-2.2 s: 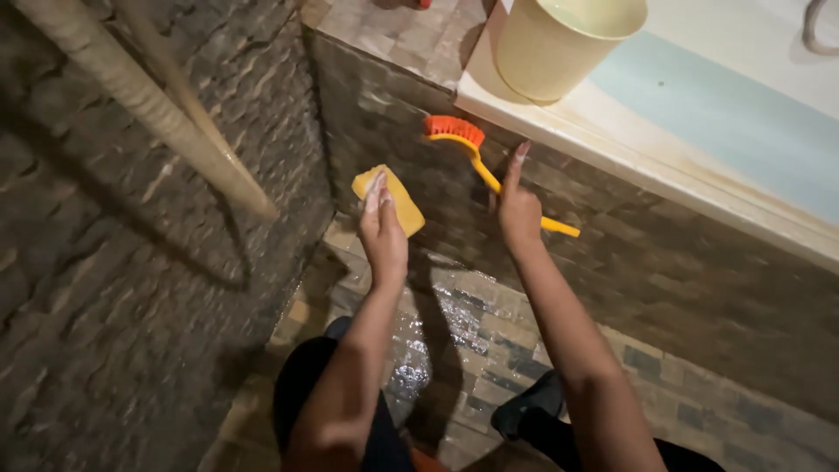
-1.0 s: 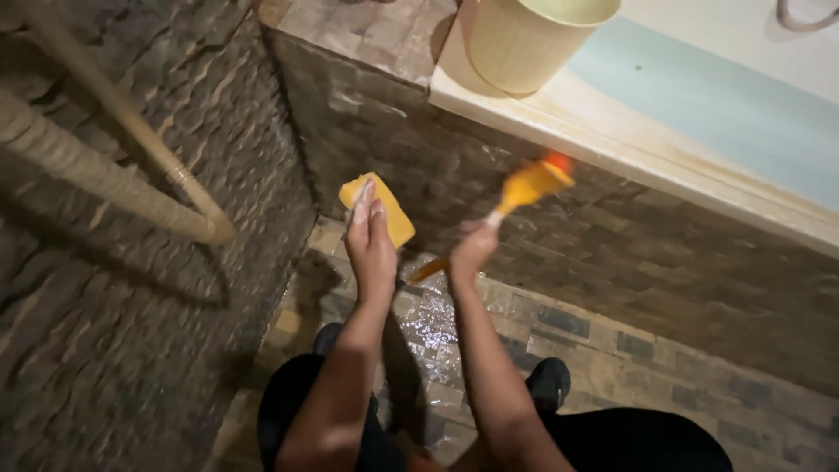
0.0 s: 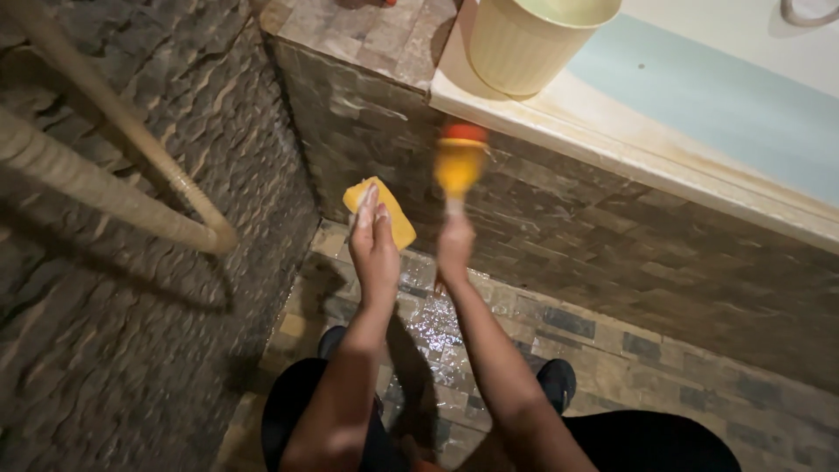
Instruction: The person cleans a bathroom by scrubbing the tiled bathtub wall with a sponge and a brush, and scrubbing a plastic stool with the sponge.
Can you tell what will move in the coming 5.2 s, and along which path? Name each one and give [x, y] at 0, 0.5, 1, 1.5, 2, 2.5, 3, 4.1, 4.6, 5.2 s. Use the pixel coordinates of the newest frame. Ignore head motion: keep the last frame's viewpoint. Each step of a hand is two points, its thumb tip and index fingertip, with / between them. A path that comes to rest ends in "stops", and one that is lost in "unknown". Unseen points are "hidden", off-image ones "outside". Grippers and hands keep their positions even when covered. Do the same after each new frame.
yellow sponge: [380, 214] [381, 213] [380, 212] [379, 214] [382, 213] [394, 212] [415, 218] [424, 224] [428, 224] [433, 226]
yellow long-handled brush with orange bristles: [455, 203] [474, 210] [473, 201] [484, 211] [448, 218] [498, 224] [489, 220] [549, 246] [520, 230] [488, 237]
left hand: [380, 212]/[373, 187] [384, 212]/[376, 187] [382, 210]/[373, 184] [383, 213]/[374, 187] [387, 211]/[378, 186] [400, 210]/[391, 186] [424, 216]/[415, 192] [434, 223]/[427, 198] stops
right hand: [458, 218]/[449, 227] [480, 216]/[466, 217] [457, 208]/[444, 219] [463, 213]/[447, 224] [463, 222]/[454, 238] [487, 232]/[476, 242] [485, 226]/[470, 236] [541, 245]/[521, 254] [523, 232]/[504, 244] [501, 243]/[490, 253]

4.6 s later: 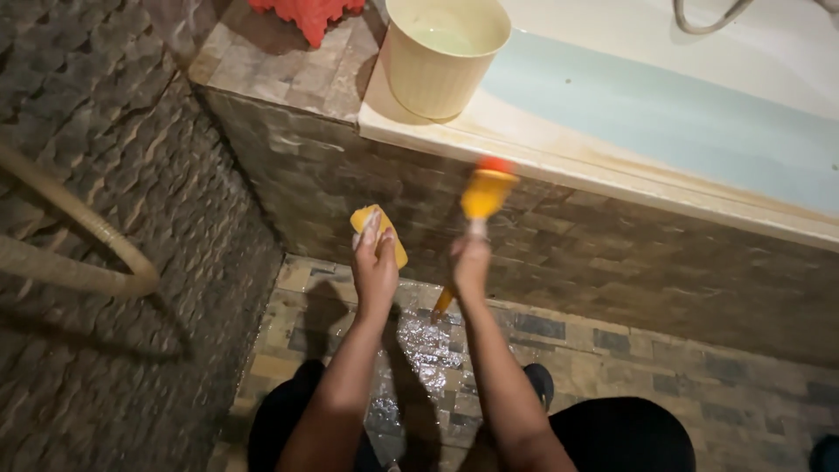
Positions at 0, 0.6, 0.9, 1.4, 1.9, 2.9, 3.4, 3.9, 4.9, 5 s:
yellow sponge: [379, 236] [384, 237] [386, 233] [392, 236] [383, 192] [524, 177] [605, 232] [536, 195] [437, 223] [436, 222]
yellow long-handled brush with orange bristles: [475, 232] [448, 243] [501, 245] [508, 252] [553, 281] [712, 280] [707, 284] [624, 300] [496, 265] [499, 258]
left hand: [388, 234]/[378, 211] [389, 235]/[381, 211] [389, 238]/[384, 211] [399, 239]/[392, 210] [398, 195]/[363, 180] [538, 203]/[556, 192] [593, 227]/[625, 232] [539, 214]/[574, 204] [439, 238]/[441, 226] [438, 239]/[440, 224]
right hand: [477, 234]/[462, 248] [460, 247]/[452, 258] [496, 248]/[481, 261] [509, 251]/[491, 266] [558, 288]/[553, 308] [696, 287]/[687, 299] [710, 285]/[677, 313] [627, 299]/[614, 294] [498, 254]/[491, 256] [500, 257]/[492, 255]

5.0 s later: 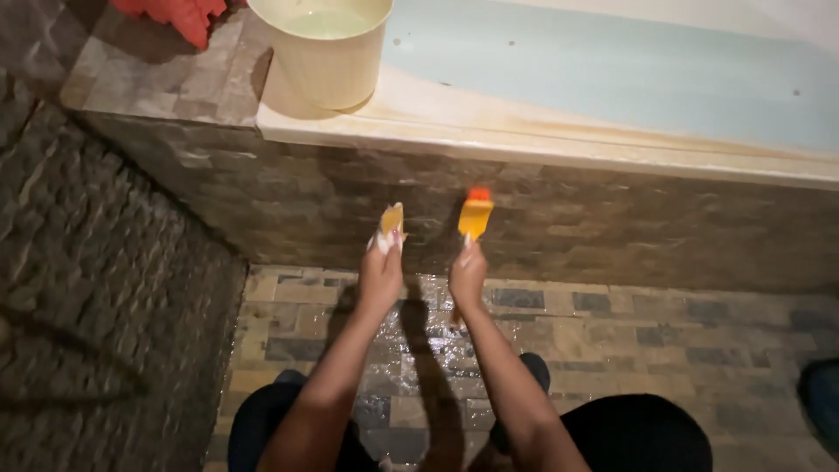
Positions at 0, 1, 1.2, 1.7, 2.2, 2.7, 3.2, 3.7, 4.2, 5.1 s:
yellow sponge: [391, 222] [392, 226] [389, 221] [391, 221] [391, 217] [387, 214] [384, 214] [383, 213] [374, 213] [346, 217]
yellow long-handled brush with orange bristles: [468, 245] [501, 240] [475, 231] [476, 240] [485, 238] [525, 242] [536, 240] [485, 250] [450, 261] [431, 239]
left hand: [395, 240]/[396, 222] [395, 244]/[394, 219] [393, 242]/[392, 215] [392, 243]/[391, 216] [394, 240]/[395, 215] [390, 233]/[389, 207] [388, 230]/[386, 203] [386, 227]/[387, 204] [376, 231]/[370, 200] [352, 235]/[342, 204]
right hand: [468, 244]/[461, 242] [499, 230]/[481, 247] [481, 226]/[468, 238] [487, 225]/[467, 245] [490, 224]/[474, 242] [535, 227]/[512, 238] [545, 229]/[525, 237] [501, 239]/[482, 250] [451, 243]/[441, 256] [428, 228]/[421, 239]

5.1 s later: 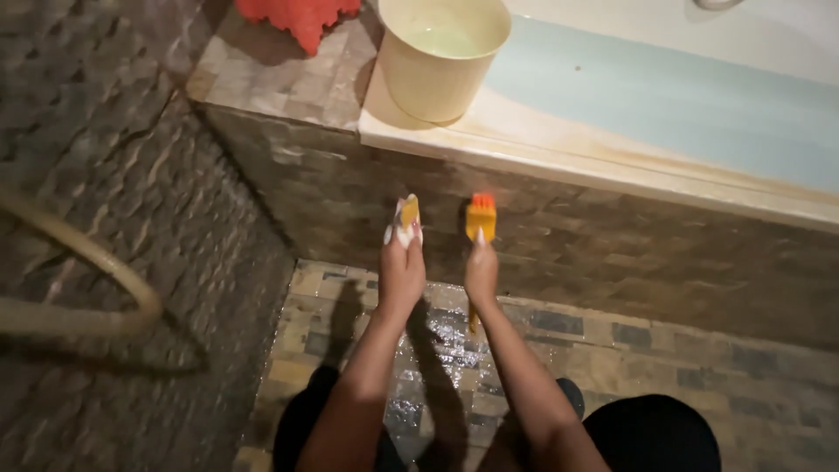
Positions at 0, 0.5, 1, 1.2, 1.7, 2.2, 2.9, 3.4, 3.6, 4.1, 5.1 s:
yellow sponge: [409, 214] [390, 218] [387, 215] [387, 215] [396, 212] [403, 213] [389, 206] [544, 205] [496, 181] [530, 205] [626, 206]
yellow long-handled brush with orange bristles: [480, 246] [513, 246] [521, 252] [465, 237] [460, 235] [464, 237] [547, 264] [610, 299] [603, 299] [531, 339] [536, 368]
left hand: [413, 233]/[407, 201] [396, 231]/[389, 203] [392, 228]/[385, 199] [393, 231]/[384, 201] [402, 229]/[393, 199] [408, 231]/[401, 199] [407, 214]/[367, 196] [506, 187]/[502, 171] [465, 171]/[455, 155] [505, 193]/[505, 176] [614, 208]/[658, 203]
right hand: [479, 235]/[469, 246] [505, 237]/[498, 239] [502, 241]/[494, 231] [463, 226]/[464, 227] [459, 224]/[457, 221] [466, 224]/[464, 229] [547, 249]/[537, 255] [616, 282]/[600, 302] [617, 281]/[597, 306] [524, 315]/[519, 303] [539, 351]/[531, 354]

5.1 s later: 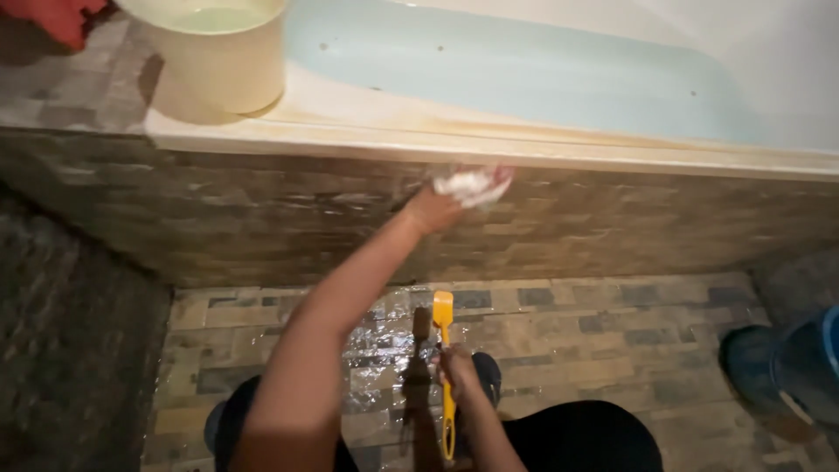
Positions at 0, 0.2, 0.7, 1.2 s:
yellow sponge: [477, 186] [450, 230] [486, 213] [548, 201]
yellow long-handled brush with orange bristles: [446, 362] [454, 354] [469, 347] [476, 349]
left hand: [469, 190]/[502, 178] [448, 244]/[478, 232] [473, 221]/[509, 219] [533, 216]/[565, 209]
right hand: [445, 345]/[439, 349] [458, 334]/[448, 336] [471, 329]/[461, 328] [478, 335]/[468, 333]

